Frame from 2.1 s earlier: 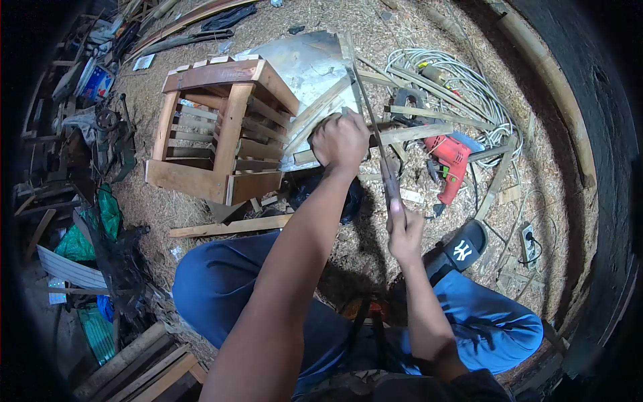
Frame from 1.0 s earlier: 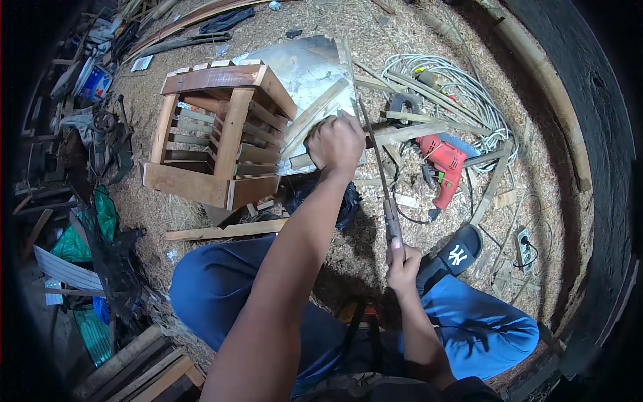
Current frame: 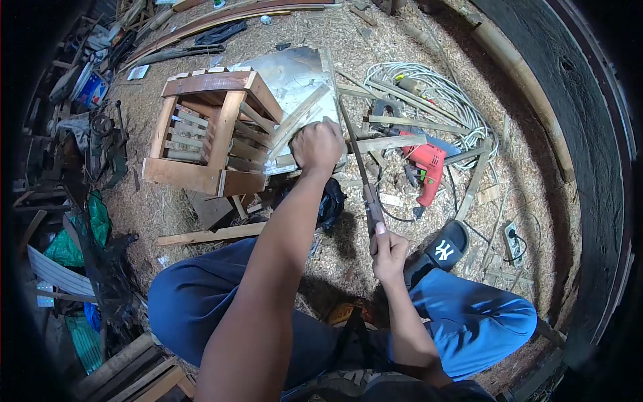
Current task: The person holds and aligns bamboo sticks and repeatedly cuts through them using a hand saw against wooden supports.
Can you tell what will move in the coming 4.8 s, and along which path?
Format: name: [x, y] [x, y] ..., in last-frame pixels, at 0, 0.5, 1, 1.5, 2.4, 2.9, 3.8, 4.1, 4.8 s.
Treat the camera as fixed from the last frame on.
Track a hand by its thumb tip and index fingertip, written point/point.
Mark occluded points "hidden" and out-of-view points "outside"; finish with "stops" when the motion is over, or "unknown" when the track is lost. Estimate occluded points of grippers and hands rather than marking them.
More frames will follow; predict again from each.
hand saw with wooden handle: [363, 173] [357, 155] [360, 166] [364, 186] [368, 198] [364, 177] [363, 177] [369, 198] [369, 196]
right hand: [378, 222]/[375, 248] [370, 209]/[368, 237] [372, 217]/[369, 243] [376, 232]/[373, 260] [380, 249]/[376, 274] [377, 230]/[376, 257] [375, 227]/[373, 252] [380, 249]/[377, 275] [382, 247]/[383, 272]

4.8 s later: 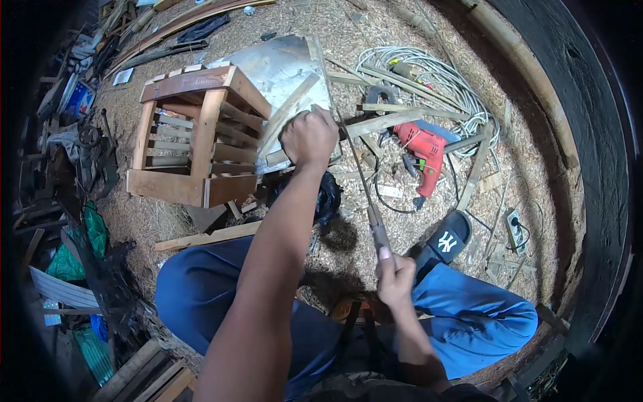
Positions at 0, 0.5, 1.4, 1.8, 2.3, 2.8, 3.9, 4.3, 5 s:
hand saw with wooden handle: [367, 193] [376, 177] [364, 183] [365, 186] [363, 183] [354, 155] [366, 185] [367, 189] [352, 146]
right hand: [382, 247]/[384, 272] [420, 227]/[410, 266] [389, 232]/[380, 260] [385, 232]/[380, 262] [382, 233]/[378, 257] [374, 206]/[372, 232] [382, 232]/[379, 258] [383, 236]/[379, 259] [371, 196]/[369, 223]

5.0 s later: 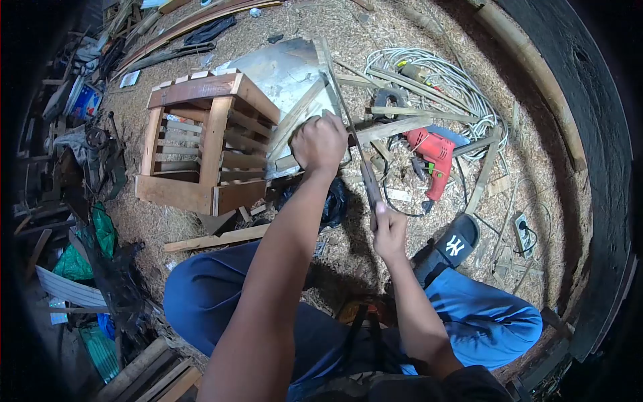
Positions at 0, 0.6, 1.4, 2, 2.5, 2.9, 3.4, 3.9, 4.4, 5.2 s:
hand saw with wooden handle: [361, 151] [377, 192] [369, 176] [363, 158] [360, 147] [360, 148] [365, 159] [367, 167] [382, 191] [366, 157]
right hand: [380, 202]/[378, 228] [394, 238]/[390, 263] [390, 229]/[387, 255] [383, 206]/[382, 234] [381, 202]/[380, 228] [380, 197]/[380, 226] [385, 211]/[382, 239] [389, 221]/[387, 248] [408, 247]/[405, 272] [394, 206]/[389, 237]

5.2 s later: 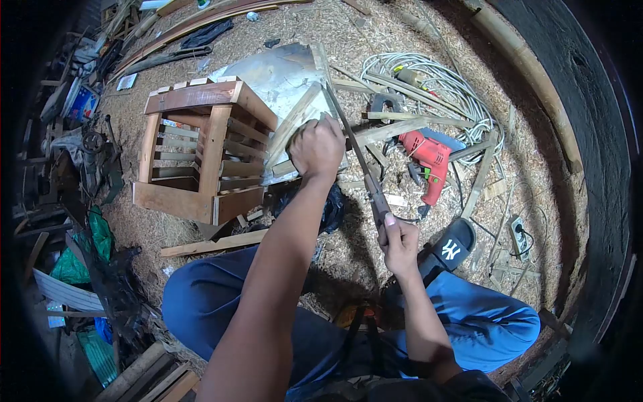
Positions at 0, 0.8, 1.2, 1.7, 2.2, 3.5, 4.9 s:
hand saw with wooden handle: [363, 164] [366, 185] [363, 196] [370, 205] [369, 201] [364, 176] [389, 202]
right hand: [390, 212]/[385, 243] [382, 233]/[378, 261] [376, 248]/[370, 274] [384, 252]/[379, 280] [385, 251]/[380, 280] [380, 222]/[373, 253] [422, 247]/[410, 279]

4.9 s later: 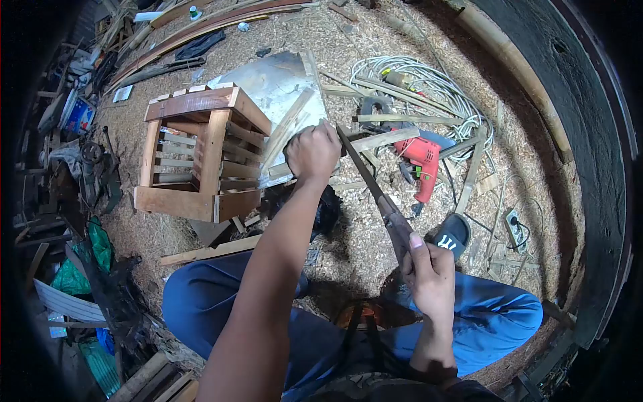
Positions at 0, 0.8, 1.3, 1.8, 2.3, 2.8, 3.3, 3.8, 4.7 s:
hand saw with wooden handle: [379, 196] [352, 164] [356, 174] [362, 194] [359, 184] [356, 175] [352, 162] [362, 190] [360, 186]
right hand: [413, 237]/[405, 269] [372, 212]/[366, 238] [379, 217]/[371, 247] [379, 235]/[376, 265] [382, 233]/[376, 263] [382, 215]/[374, 250] [371, 203]/[368, 236] [383, 237]/[380, 265] [380, 231]/[377, 264]

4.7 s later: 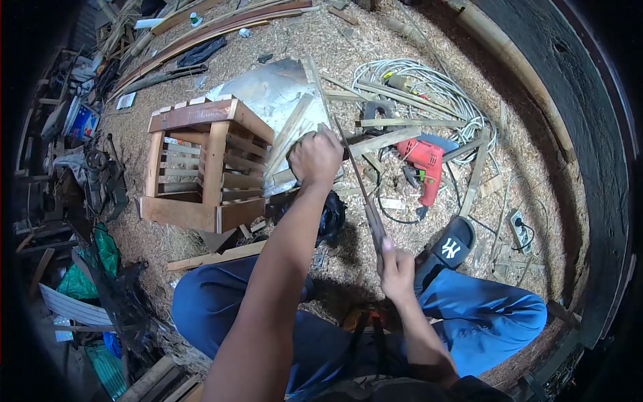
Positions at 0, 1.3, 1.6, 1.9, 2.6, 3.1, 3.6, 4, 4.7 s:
hand saw with wooden handle: [364, 193] [358, 162] [359, 163] [356, 168] [451, 186] hidden hidden hidden hidden
flat bamboo stick: [352, 151] [351, 160] [352, 160] [350, 162] [364, 155] [519, 152] [598, 207] [599, 209] [606, 287]
left hand: [326, 123]/[323, 142] [330, 127]/[327, 142] [336, 138]/[328, 145] [341, 160]/[332, 153] [344, 161]/[336, 151] [504, 152]/[498, 135] [599, 216]/[598, 185] [602, 212]/[598, 189] [619, 279]/[614, 261]
right hand: [384, 238]/[381, 269] [384, 207]/[370, 235] [390, 208]/[378, 235] [382, 210]/[370, 236] [453, 247]/[432, 266] [595, 254]/[585, 256] [600, 253]/[604, 252] [611, 240]/[615, 244] [608, 303]/[605, 300]

